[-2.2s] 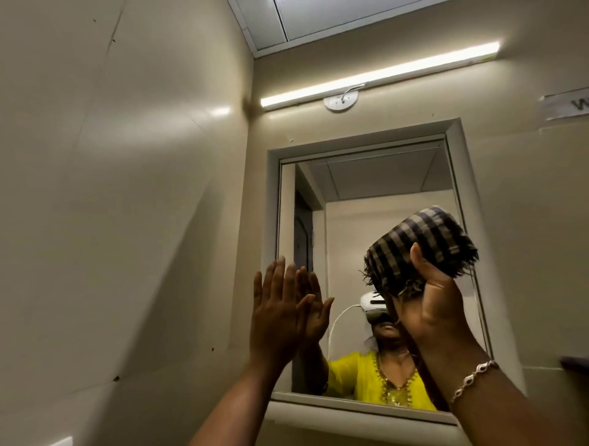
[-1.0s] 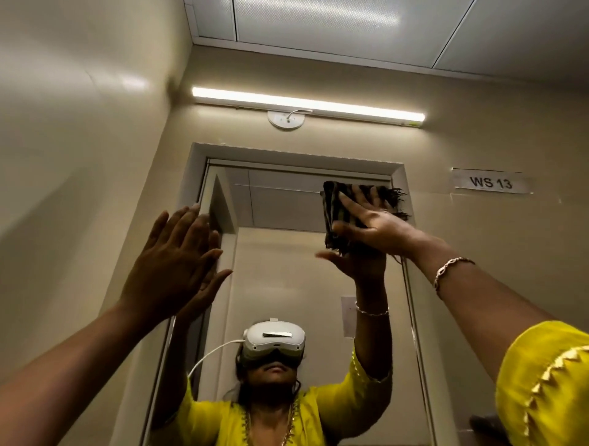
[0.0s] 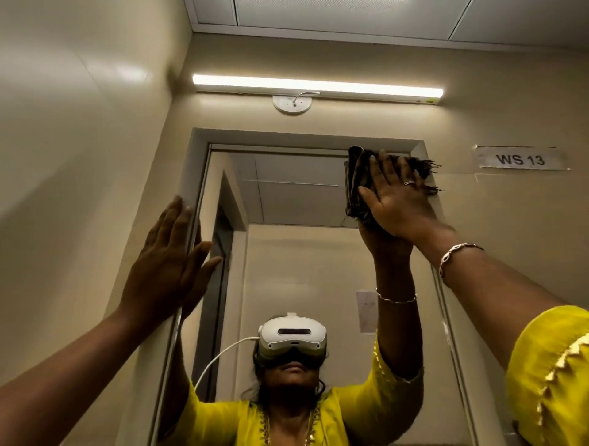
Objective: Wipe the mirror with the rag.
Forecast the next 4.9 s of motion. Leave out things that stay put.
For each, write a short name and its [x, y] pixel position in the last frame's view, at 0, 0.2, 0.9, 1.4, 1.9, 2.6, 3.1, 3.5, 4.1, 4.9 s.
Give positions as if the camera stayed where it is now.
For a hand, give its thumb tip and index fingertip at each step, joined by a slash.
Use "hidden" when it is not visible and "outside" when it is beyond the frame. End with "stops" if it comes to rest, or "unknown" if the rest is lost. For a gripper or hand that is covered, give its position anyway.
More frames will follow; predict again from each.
dark checkered fringed rag: [387, 184] [370, 184] [260, 177] [237, 183] [261, 191] [397, 184] [357, 197] [265, 200] [237, 204] [370, 211]
left hand: [218, 244]/[191, 203] [216, 246]/[192, 203] [210, 246]/[190, 202] [204, 248]/[183, 204] [218, 250]/[184, 204] [226, 249]/[187, 209] unknown
right hand: [362, 185]/[371, 153] [340, 184]/[354, 153] [226, 179]/[241, 145] [198, 184]/[211, 148] [230, 192]/[238, 156] [370, 181]/[380, 150] [324, 192]/[346, 161] [232, 200]/[250, 164] [204, 204]/[214, 167] [343, 217]/[346, 178]

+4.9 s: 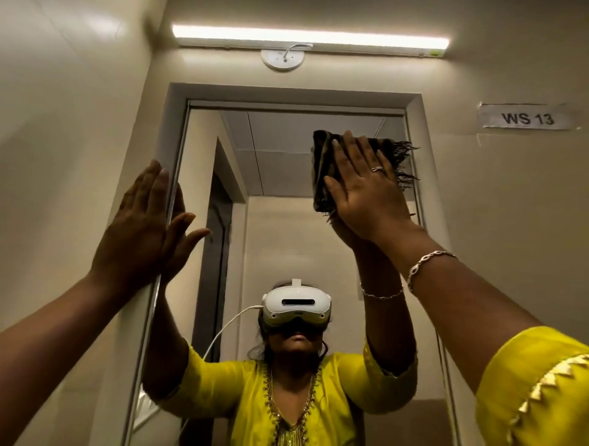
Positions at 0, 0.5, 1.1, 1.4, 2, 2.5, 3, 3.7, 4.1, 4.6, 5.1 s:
dark checkered fringed rag: [359, 171] [397, 174] [302, 180] [222, 181] [240, 188] [330, 198] [389, 196] [243, 204] [211, 204] [264, 219] [387, 222]
left hand: [204, 213]/[169, 172] [204, 212]/[170, 172] [205, 210]/[170, 171] [183, 204]/[165, 169] [193, 214]/[164, 170] [197, 219]/[164, 166] [194, 217]/[161, 162] [171, 208]/[158, 166] [171, 209]/[156, 164] [193, 215]/[163, 171] [195, 215]/[160, 171]
right hand: [329, 177]/[335, 136] [368, 178]/[378, 139] [265, 182]/[287, 143] [181, 186]/[200, 142] [204, 194]/[218, 150] [299, 205]/[308, 165] [359, 201]/[370, 163] [204, 209]/[223, 164] [173, 212]/[182, 166] [229, 226]/[243, 186] [357, 229]/[368, 189]

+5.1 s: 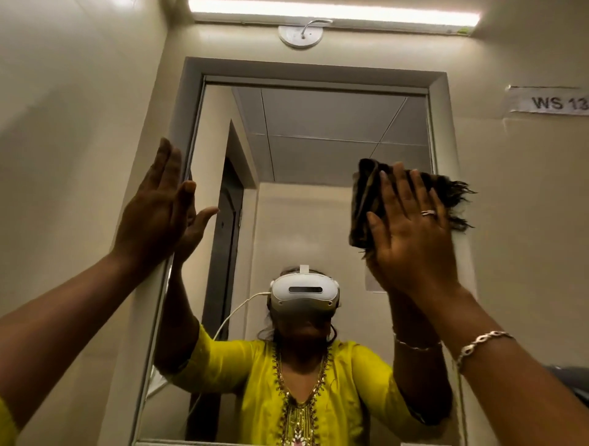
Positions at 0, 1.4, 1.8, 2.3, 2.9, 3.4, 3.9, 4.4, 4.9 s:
dark checkered fringed rag: [403, 204] [217, 210] [235, 216] [360, 233] [400, 237] [272, 238] [212, 233] [289, 248] [418, 256]
left hand: [209, 190]/[175, 146] [178, 174]/[176, 147] [194, 183]/[176, 148] [227, 202]/[185, 160] [200, 225]/[175, 184] [189, 222]/[170, 180] [168, 217]/[162, 178] [188, 224]/[170, 185] [193, 225]/[171, 185]
right hand: [371, 211]/[385, 171] [176, 217]/[201, 172] [201, 221]/[221, 183] [330, 241]/[340, 199] [365, 237]/[393, 200] [233, 244]/[263, 203] [175, 238]/[200, 201] [257, 257]/[272, 211] [389, 260]/[402, 216]

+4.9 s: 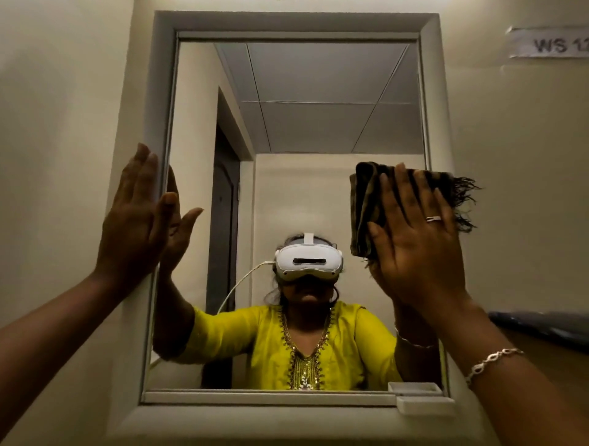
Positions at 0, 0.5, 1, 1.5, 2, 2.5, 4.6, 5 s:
dark checkered fringed rag: [405, 211] [381, 221] [230, 230] [204, 233] [318, 243] [400, 244] [413, 282] [406, 290]
left hand: [177, 192]/[153, 153] [173, 191]/[153, 153] [154, 187]/[152, 154] [148, 188]/[151, 157] [164, 191]/[151, 157] [171, 212]/[150, 173] [191, 245]/[154, 206] [175, 262]/[149, 221]
right hand: [376, 217]/[389, 173] [340, 226]/[368, 184] [188, 243]/[212, 195] [164, 245]/[183, 200] [286, 255]/[298, 208] [368, 255]/[384, 209] [384, 291]/[404, 242] [367, 299]/[397, 252]

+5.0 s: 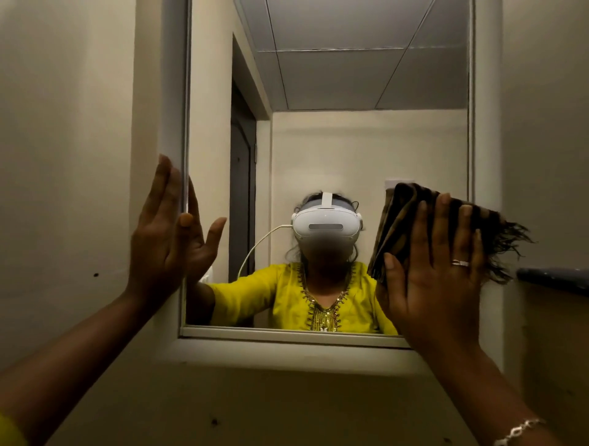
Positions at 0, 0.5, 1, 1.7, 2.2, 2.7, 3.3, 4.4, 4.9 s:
dark checkered fringed rag: [436, 239] [277, 257] [224, 260] [362, 269] [439, 265] [387, 283] [223, 281] [286, 328] [396, 333]
left hand: [204, 205]/[174, 169] [191, 204]/[177, 170] [169, 203]/[174, 174] [187, 214]/[170, 175] [190, 230]/[167, 192] [190, 231]/[168, 195] [166, 230]/[168, 197] [189, 244]/[165, 204] [186, 243]/[165, 208]
right hand: [394, 248]/[429, 201] [236, 268]/[265, 218] [190, 275]/[204, 223] [332, 284]/[345, 230] [399, 280]/[420, 226] [338, 295]/[372, 246] [182, 299]/[199, 245] [278, 366]/[267, 347] [396, 357]/[393, 340]

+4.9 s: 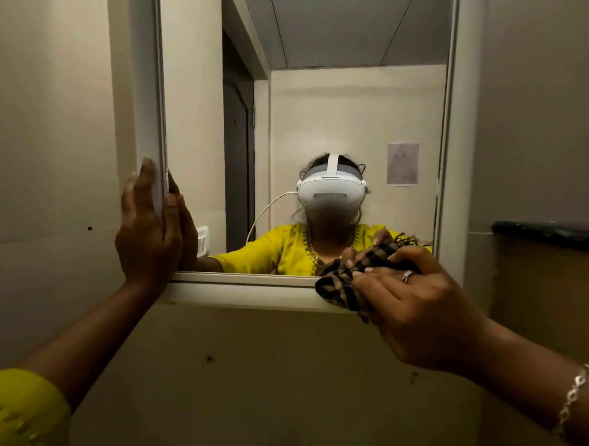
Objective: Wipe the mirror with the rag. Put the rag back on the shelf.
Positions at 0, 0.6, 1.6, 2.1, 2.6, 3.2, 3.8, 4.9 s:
dark checkered fringed rag: [364, 274] [409, 274] [416, 245] [328, 306] [313, 328] outside outside outside
left hand: [168, 193]/[145, 159] [174, 196]/[150, 168] [186, 178]/[145, 151] [323, 242]/[318, 226] [295, 271]/[307, 253] [544, 276]/[518, 272] outside outside
right hand: [360, 294]/[361, 281] [410, 282]/[412, 260] [424, 247]/[418, 223] [357, 263]/[321, 243] [350, 295]/[330, 290] outside/[586, 287] outside outside

